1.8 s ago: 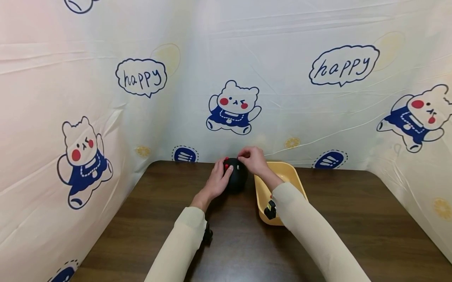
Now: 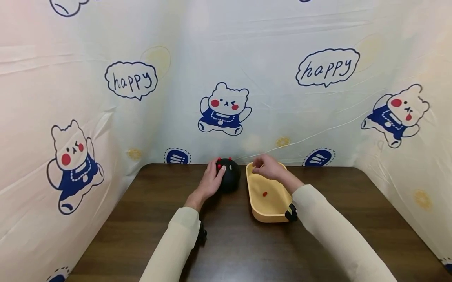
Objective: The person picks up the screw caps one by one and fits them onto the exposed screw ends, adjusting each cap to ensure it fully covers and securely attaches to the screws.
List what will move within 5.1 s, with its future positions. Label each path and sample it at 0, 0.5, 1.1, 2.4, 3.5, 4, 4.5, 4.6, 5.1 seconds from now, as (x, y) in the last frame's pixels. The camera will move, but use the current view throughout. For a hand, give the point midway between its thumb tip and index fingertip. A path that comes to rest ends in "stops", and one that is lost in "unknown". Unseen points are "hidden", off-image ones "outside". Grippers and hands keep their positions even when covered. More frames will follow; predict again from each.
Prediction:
red screw cap: (265, 194) (265, 194) (265, 194) hidden (261, 201) (258, 192) (258, 179) (257, 177) (251, 164)
right hand: (247, 169) (253, 178) (256, 187) (257, 196) (253, 198) (253, 191) (252, 178) (252, 175) (245, 162)

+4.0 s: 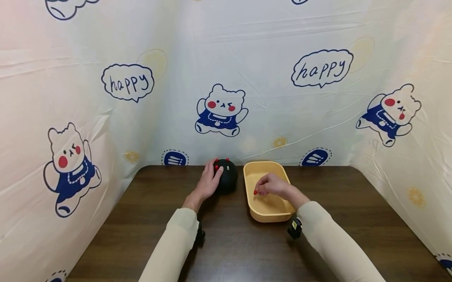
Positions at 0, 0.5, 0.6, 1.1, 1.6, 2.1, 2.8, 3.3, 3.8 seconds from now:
red screw cap: (256, 192) (255, 179) (255, 177) (248, 164) (240, 160) (231, 162) stops
right hand: (251, 191) (249, 178) (249, 176) (243, 162) (233, 160) (224, 162) (221, 164) stops

